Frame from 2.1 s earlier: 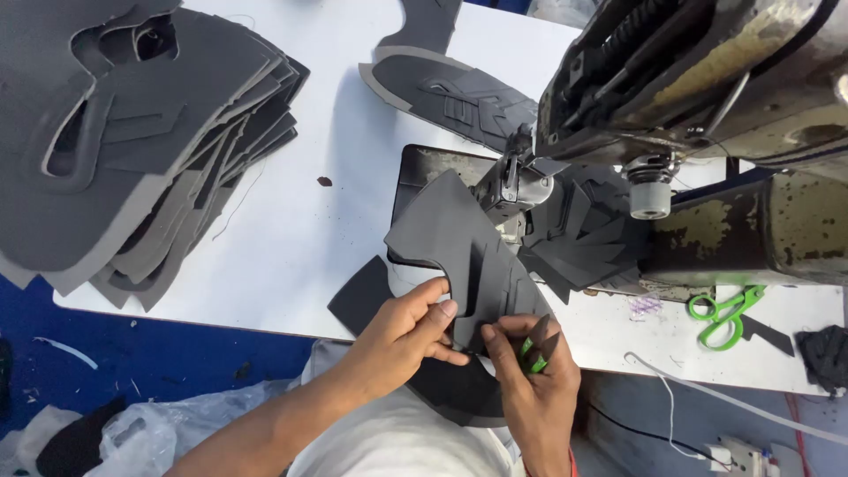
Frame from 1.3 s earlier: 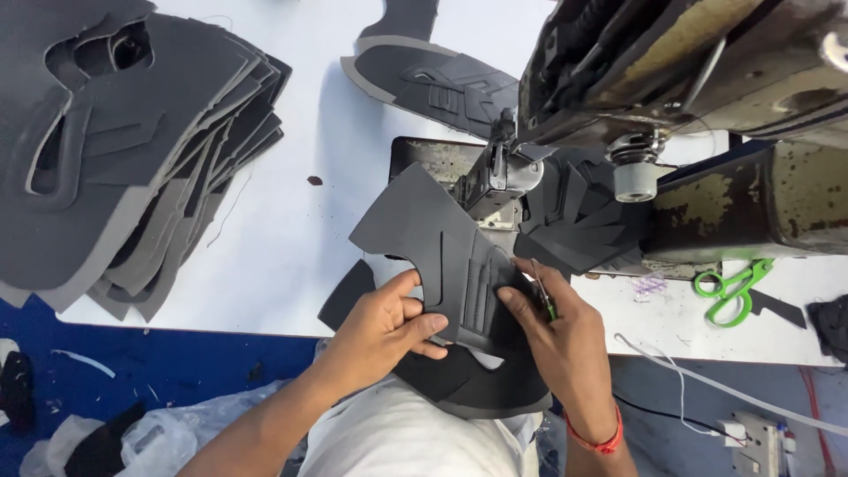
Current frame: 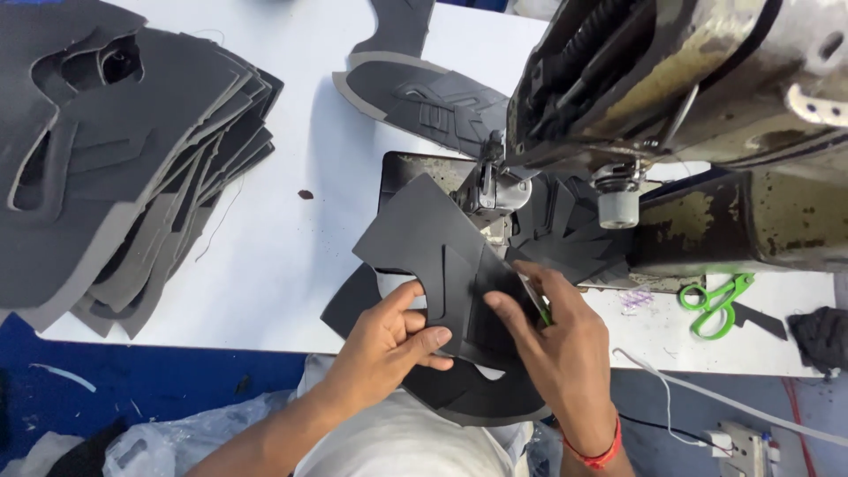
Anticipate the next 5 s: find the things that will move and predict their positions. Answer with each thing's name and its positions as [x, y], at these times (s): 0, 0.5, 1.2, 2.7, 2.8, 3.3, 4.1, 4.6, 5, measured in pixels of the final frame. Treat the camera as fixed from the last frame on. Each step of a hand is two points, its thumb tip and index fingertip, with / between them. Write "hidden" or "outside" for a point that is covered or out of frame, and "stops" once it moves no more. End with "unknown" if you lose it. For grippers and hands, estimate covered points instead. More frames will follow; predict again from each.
green thread snips: [538, 305] [548, 245] [550, 213] hidden hidden hidden [514, 254] [484, 248] [505, 248]
dark grey shoe upper: [464, 302] [475, 273] [478, 245] [492, 175] [491, 176] [480, 166] [440, 190] stops
dark grey shoe upper: [427, 106] [427, 106] [427, 106] [427, 106] [427, 106] [427, 106] [427, 106] [346, 121] [329, 102]
dark grey shoe upper: [398, 24] [398, 24] [398, 24] [398, 24] [398, 24] outside outside hidden hidden
small black trim strip: [457, 298] [473, 259] [474, 230] [488, 104] [487, 105] hidden hidden hidden hidden
left hand: [444, 331]/[448, 292] [465, 296]/[454, 284] [467, 255]/[472, 231] [470, 144]/[453, 142] [473, 143]/[455, 140] [495, 39]/outside [343, 146]/[327, 167] [307, 143]/[304, 143] [266, 137]/[258, 119]
right hand: [496, 294]/[523, 267] [487, 248]/[542, 235] [492, 217]/[520, 224] [563, 162]/[582, 132] [564, 161]/[582, 133] [587, 168]/[601, 151] [513, 262]/[487, 262] [450, 244]/[486, 227] [393, 197]/[417, 164]

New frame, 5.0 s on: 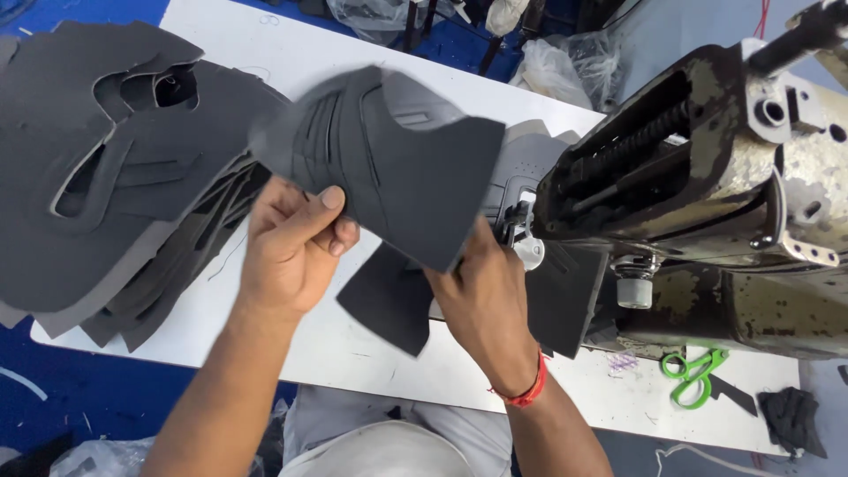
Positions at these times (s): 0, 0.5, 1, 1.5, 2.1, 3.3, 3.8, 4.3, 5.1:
green thread snips: [517, 298] [533, 297] [530, 281] [543, 345] [559, 298] [540, 270] [561, 315] [572, 287] [586, 293]
dark grey shoe upper: [417, 272] [462, 220] [468, 218] [457, 217] [471, 227] [461, 232] [470, 220] [472, 198] [478, 122]
dark grey shoe upper: [378, 159] [413, 36] hidden hidden hidden hidden hidden hidden hidden
left hand: [328, 189]/[320, 171] [449, 229]/[456, 221] [448, 233]/[454, 217] [461, 268]/[461, 256] [466, 188]/[441, 100] [484, 219]/[515, 193] [479, 274]/[457, 203] [481, 236]/[480, 178] [491, 176]/[495, 126]
right hand: [426, 246]/[448, 218] [511, 283]/[486, 284] [496, 258]/[482, 268] [516, 319]/[534, 290] [520, 295]/[537, 270] [511, 259]/[536, 271] [520, 301]/[538, 290] [531, 267]/[544, 254] [564, 290]/[559, 279]

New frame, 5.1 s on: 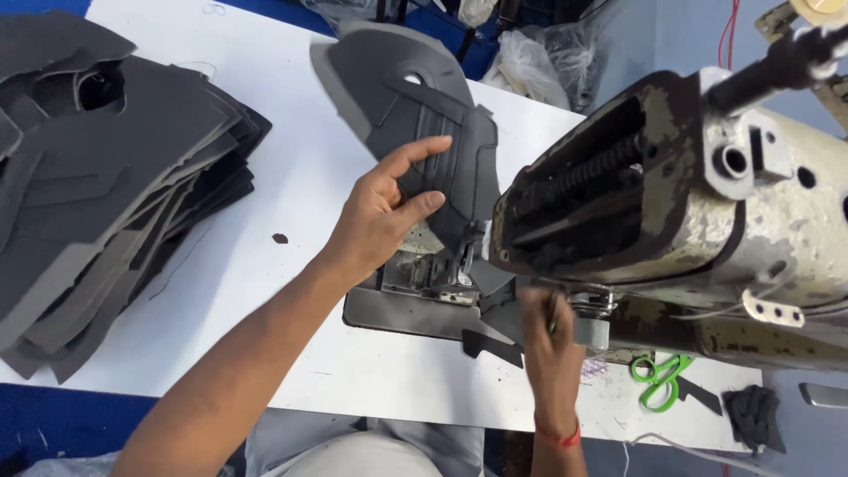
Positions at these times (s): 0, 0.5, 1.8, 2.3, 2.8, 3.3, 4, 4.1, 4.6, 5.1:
green thread snips: [551, 315] hidden [478, 406] [509, 435] [549, 474] [468, 419] [502, 420] [491, 410] [495, 402] [498, 401]
dark grey shoe upper: [431, 146] [403, 191] stops
dark grey shoe upper: [69, 179] [69, 179] hidden [155, 303] [413, 383] [403, 389] [426, 401] [424, 402] [423, 399] [430, 396]
small black trim strip: [490, 346] [474, 352] [430, 424] [439, 414] [525, 423] [427, 381] [418, 389] [417, 387] [413, 385] [424, 381]
left hand: [444, 206]/[448, 151] [389, 240]/[380, 204] unknown
right hand: [529, 312]/[524, 300] [480, 362]/[489, 350] [451, 405]/[461, 387] [461, 447]/[441, 416] [527, 442]/[531, 428] [433, 411]/[451, 390] [479, 399]/[489, 381] [473, 396]/[488, 368] [465, 394]/[476, 368] [465, 393]/[489, 369]

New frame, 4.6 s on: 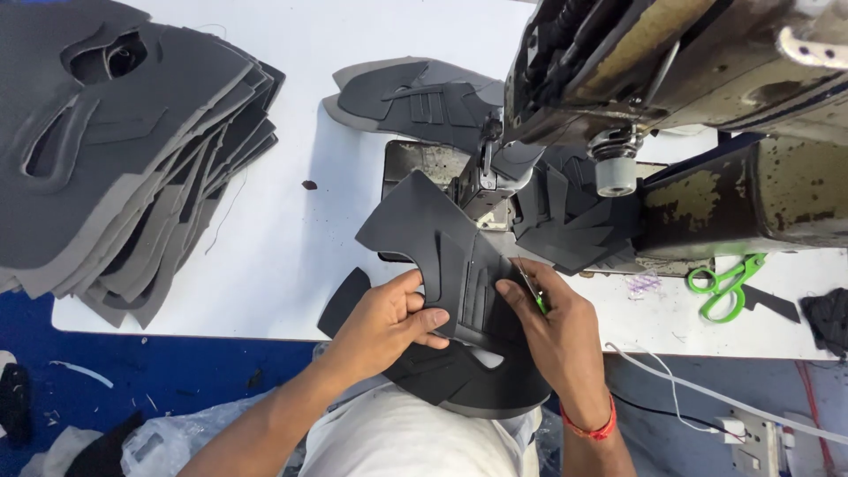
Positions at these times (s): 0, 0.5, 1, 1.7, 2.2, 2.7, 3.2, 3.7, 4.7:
green thread snips: [534, 293] [536, 287] [540, 221] [548, 191] [571, 188] hidden hidden hidden [538, 243]
dark grey shoe upper: [461, 294] [467, 288] [471, 248] [484, 223] [488, 188] [495, 160] [502, 138] [503, 131] [441, 145]
small black trim strip: [450, 285] [460, 277] [472, 238] [477, 208] [481, 170] [486, 121] [495, 67] [502, 59] hidden
left hand: [444, 310]/[438, 306] [452, 305]/[434, 292] [470, 275]/[449, 261] [472, 229]/[475, 211] [474, 200]/[467, 189] [487, 166]/[466, 149] [481, 124]/[458, 123] [480, 111]/[460, 118] [321, 138]/[336, 139]
right hand: [503, 286]/[513, 264] [502, 280]/[526, 260] [485, 227]/[547, 218] [487, 191]/[549, 169] [567, 197]/[527, 163] [556, 149]/[544, 126] [567, 119]/[586, 89] [579, 114]/[596, 87] [497, 227]/[500, 217]

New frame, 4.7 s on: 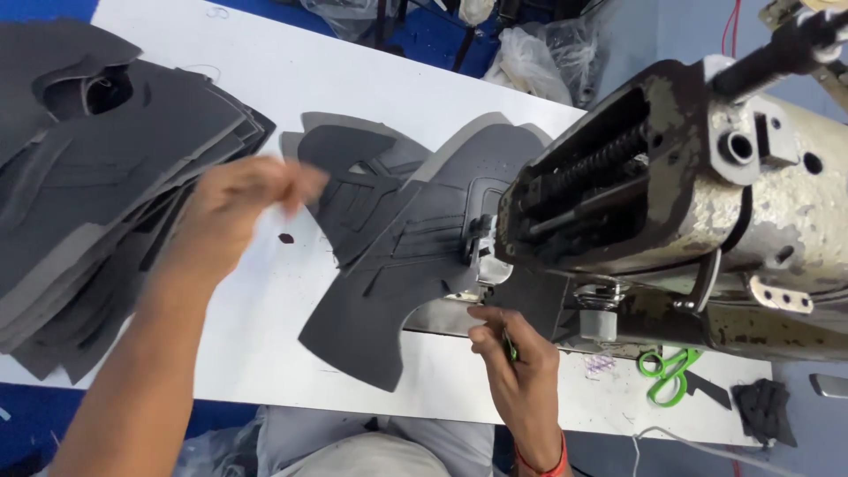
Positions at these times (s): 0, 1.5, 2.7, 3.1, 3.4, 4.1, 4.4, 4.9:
green thread snips: [509, 344] [496, 312] [484, 338] [504, 332] [525, 312] [541, 290] [535, 293] [524, 296]
dark grey shoe upper: [424, 238] [425, 240] [427, 231] [424, 250] [414, 264] [412, 295] [410, 296] [418, 290]
left hand: [308, 231]/[321, 221] [422, 252]/[423, 214] [417, 255]/[396, 214] [458, 234]/[469, 196] [452, 250]/[461, 230] [456, 277]/[460, 275] [456, 272]/[458, 264] [458, 265]/[443, 229]
right hand: [472, 325]/[474, 313] [470, 298]/[448, 299] [462, 326]/[481, 292] [477, 323]/[491, 292] [501, 303]/[524, 286] [493, 300]/[508, 270] [498, 290]/[507, 262] [507, 283]/[514, 254]

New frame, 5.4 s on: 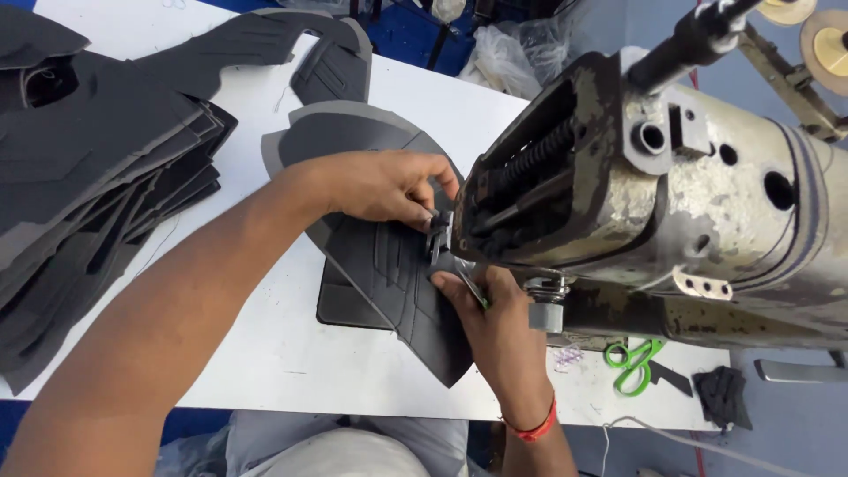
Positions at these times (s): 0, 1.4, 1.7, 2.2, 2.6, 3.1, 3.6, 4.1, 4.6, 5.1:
green thread snips: [474, 290] [519, 281] [505, 293] [485, 311] [471, 323] [548, 368] [535, 399] [557, 425] [483, 414] [456, 409]
dark grey shoe upper: [387, 238] [401, 187] [401, 170] [381, 190] [368, 198] stops
dark grey shoe upper: [56, 166] [56, 166] [56, 166] [56, 166] [56, 166] [15, 183] [201, 277] [411, 383] [394, 384] [388, 382]
small black trim strip: hidden hidden hidden hidden hidden [519, 360] [487, 379] [534, 388] [435, 388] [414, 374]
left hand: [428, 221]/[447, 187] [420, 228]/[414, 171] [420, 207]/[417, 153] [390, 222]/[370, 178] [231, 235]/[231, 201] [81, 183]/[6, 111] unknown
right hand: [438, 282]/[472, 295] [490, 274]/[489, 252] [512, 260]/[495, 230] [523, 312]/[529, 306] [484, 333]/[477, 309] [522, 364]/[525, 353] [499, 386]/[509, 382] [511, 410]/[514, 410] [442, 407]/[441, 406] [417, 400]/[421, 391]

